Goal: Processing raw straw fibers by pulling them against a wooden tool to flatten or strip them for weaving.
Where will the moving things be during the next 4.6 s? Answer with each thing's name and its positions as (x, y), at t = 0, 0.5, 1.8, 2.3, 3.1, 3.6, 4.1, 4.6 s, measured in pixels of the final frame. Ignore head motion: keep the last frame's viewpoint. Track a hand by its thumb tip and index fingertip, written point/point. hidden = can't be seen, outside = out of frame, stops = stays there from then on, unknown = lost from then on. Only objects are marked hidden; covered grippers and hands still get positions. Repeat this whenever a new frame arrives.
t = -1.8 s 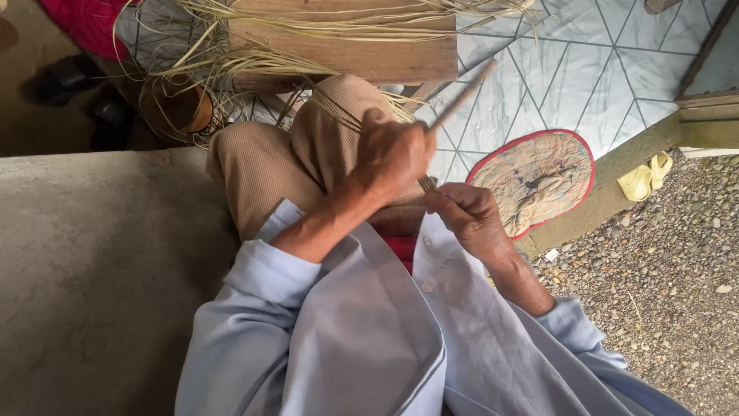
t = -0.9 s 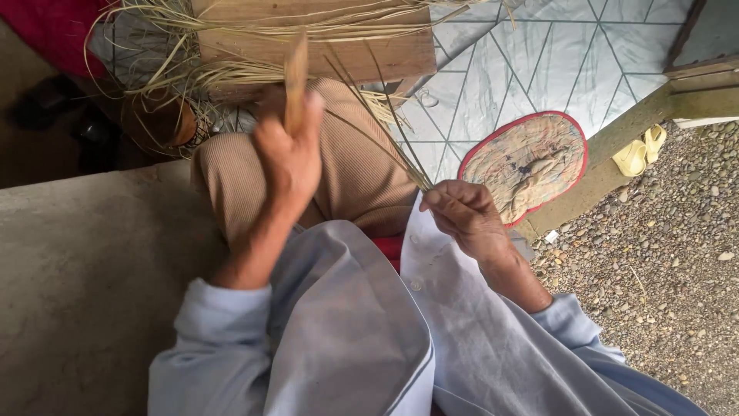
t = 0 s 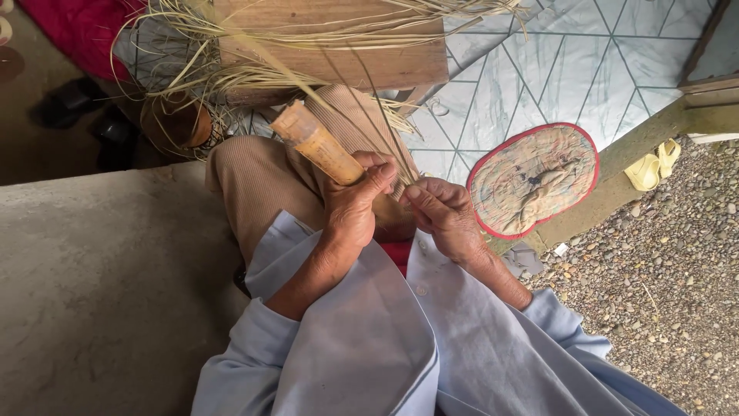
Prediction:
flat wooden scraping tool: (335, 159) (313, 152) (324, 128) (377, 142) (330, 146) (279, 136) (280, 134) (300, 134)
small bunch of straw strands: (390, 162) (374, 160) (385, 150) (387, 144) (378, 137) (377, 155) (359, 154) (361, 152)
left hand: (395, 165)/(386, 159) (368, 153)/(363, 153) (371, 150)/(368, 149) (383, 169)/(384, 171) (376, 163)/(369, 158) (340, 146)/(334, 137) (338, 140)/(332, 136) (355, 149)/(349, 145)
right hand: (410, 187)/(401, 202) (391, 192)/(388, 209) (414, 177)/(402, 157) (392, 164)/(395, 164) (423, 139)/(418, 142) (426, 164)/(419, 141) (410, 168)/(399, 157) (405, 168)/(394, 158)

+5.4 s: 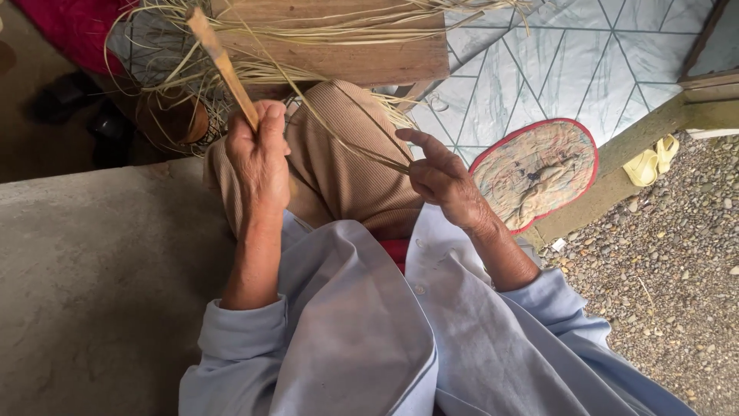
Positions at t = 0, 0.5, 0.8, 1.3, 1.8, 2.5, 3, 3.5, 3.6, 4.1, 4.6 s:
flat wooden scraping tool: (237, 90) (441, 151) (452, 149) (425, 116) (303, 42) (413, 179) (195, 43) (453, 158) (453, 146) (280, 48) (438, 199)
small bunch of straw strands: (364, 150) (362, 144) (365, 144) (408, 172) (386, 162) (353, 149) (409, 206) (361, 148) (357, 147) (388, 168) (359, 134)
left hand: (278, 106)/(279, 114) (445, 164)/(421, 178) (460, 164)/(433, 173) (423, 136)/(406, 142) (301, 43)/(300, 7) (434, 171)/(427, 174) (206, 35)/(222, 55) (458, 181)/(430, 190) (450, 167)/(428, 179) (286, 52)/(277, 71) (456, 200)/(468, 183)
right hand: (418, 173)/(399, 133) (426, 190)/(425, 189) (428, 180)/(430, 190) (419, 182)/(415, 197) (466, 226)/(465, 236) (438, 185)/(433, 197) (478, 248)/(477, 257) (425, 201)/(434, 218) (423, 194)/(429, 211) (470, 231)/(467, 243) (457, 194)/(453, 205)

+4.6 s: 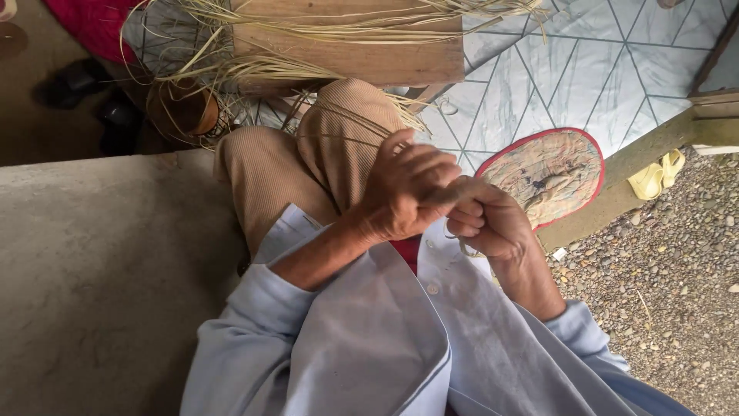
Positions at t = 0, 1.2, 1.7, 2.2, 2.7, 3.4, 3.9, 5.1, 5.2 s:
flat wooden scraping tool: (445, 194) (391, 142) (84, 96) (278, 108) (275, 117) (220, 77) (410, 186) (380, 130) (354, 101)
small bunch of straw strands: (367, 127) (414, 127) (319, 91) (354, 128) (347, 82) (332, 119) (338, 122) (306, 84) (288, 77)
left hand: (463, 195)/(476, 178) (434, 144)/(422, 164) (5, 28)/(36, 19) (318, 99)/(326, 108) (312, 123)/(315, 110) (272, 75)/(263, 82) (439, 173)/(429, 159) (388, 140)/(389, 127) (357, 118)/(352, 107)
right hand: (463, 191)/(459, 201) (430, 164)/(422, 168) (468, 158)/(461, 165) (397, 159)/(395, 159) (402, 147)/(400, 155) (406, 151)/(415, 174) (423, 164)/(421, 177) (404, 133)/(397, 141) (420, 114)/(410, 116)

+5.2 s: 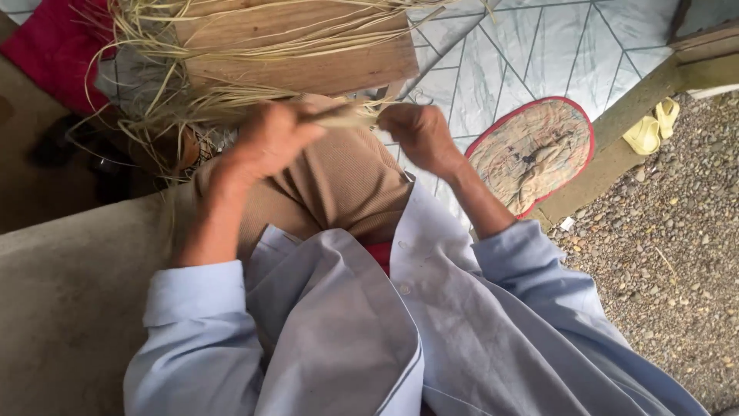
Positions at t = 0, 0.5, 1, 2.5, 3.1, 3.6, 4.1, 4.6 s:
flat wooden scraping tool: (318, 118) (230, 73) (249, 86) (243, 77) (299, 100) (192, 53) (299, 144) (58, 93)
small bunch of straw strands: (248, 106) (277, 94) hidden hidden hidden hidden hidden hidden
small bunch of straw strands: hidden hidden hidden (351, 118) (351, 101) (470, 80) (357, 118) (253, 120)
left hand: (323, 134)/(317, 124) (246, 92)/(238, 95) (252, 103)/(253, 99) (267, 55)/(264, 69) (344, 99)/(334, 110) (210, 20)/(213, 23) (329, 142)/(335, 122) (96, 65)/(47, 28)
right hand: (385, 120)/(376, 124) (399, 115)/(396, 113) (398, 125)/(408, 123) (429, 161)/(430, 189) (378, 92)/(361, 90) (627, 92)/(631, 93) (363, 175)/(368, 181) (467, 156)/(467, 162)

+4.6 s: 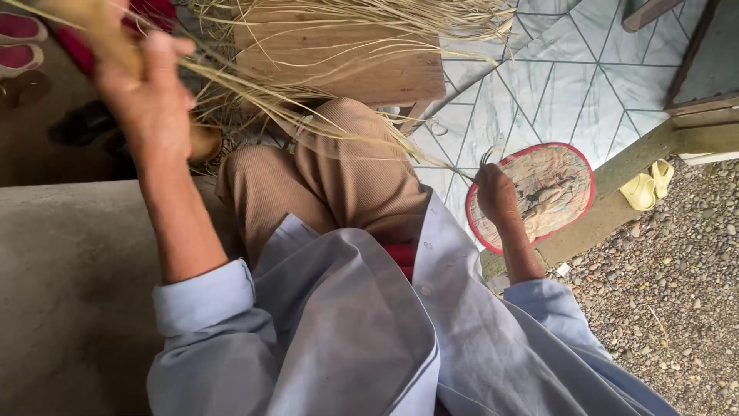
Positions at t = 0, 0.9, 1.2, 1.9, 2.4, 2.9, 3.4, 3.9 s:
flat wooden scraping tool: (121, 55) (127, 163) (284, 187) (280, 188) (270, 180) (295, 169) (295, 162) (402, 126)
small bunch of straw strands: (289, 110) (261, 83) (316, 194) (309, 186) (307, 181) (329, 170) (337, 113) (316, 121)
left hand: (161, 35)/outside (176, 156)/(172, 163) (324, 178)/(315, 191) (314, 173)/(310, 190) (307, 167)/(303, 185) (334, 164)/(329, 177) (311, 162)/(310, 168) (420, 140)/(392, 150)
right hand: (481, 175)/(480, 180) (396, 186)/(390, 195) (344, 217)/(351, 226) (455, 321)/(447, 323) (549, 297)/(555, 301) (368, 182)/(358, 163) (385, 147)/(381, 162) (383, 163)/(388, 169)

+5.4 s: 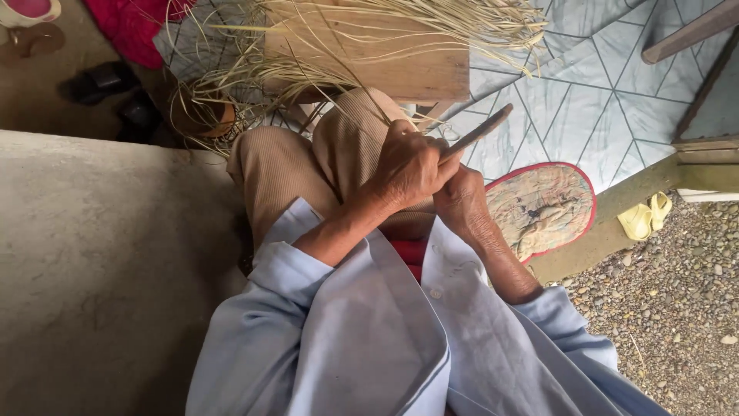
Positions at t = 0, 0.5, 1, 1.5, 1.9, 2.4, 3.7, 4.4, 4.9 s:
flat wooden scraping tool: (460, 146) (426, 104) (326, 56) (279, 51) (389, 186) (356, 75) (434, 115) (292, 42) (421, 138)
small bunch of straw strands: (372, 110) (419, 158) (413, 159) (427, 140) (351, 124) (394, 143) (428, 171) (420, 136) (353, 119)
left hand: (465, 157)/(438, 164) (439, 117)/(419, 128) (337, 54)/(332, 75) (298, 49)/(290, 71) (437, 178)/(441, 163) (379, 78)/(375, 96) (445, 119)/(430, 136) (311, 37)/(303, 66) (449, 135)/(428, 141)
right hand: (431, 177)/(437, 186) (426, 173)/(420, 187) (513, 256)/(498, 250) (509, 214)/(497, 203) (430, 175)/(423, 191) (409, 170)/(413, 196) (434, 187)/(428, 200) (495, 200)/(486, 213) (442, 172)/(436, 186)

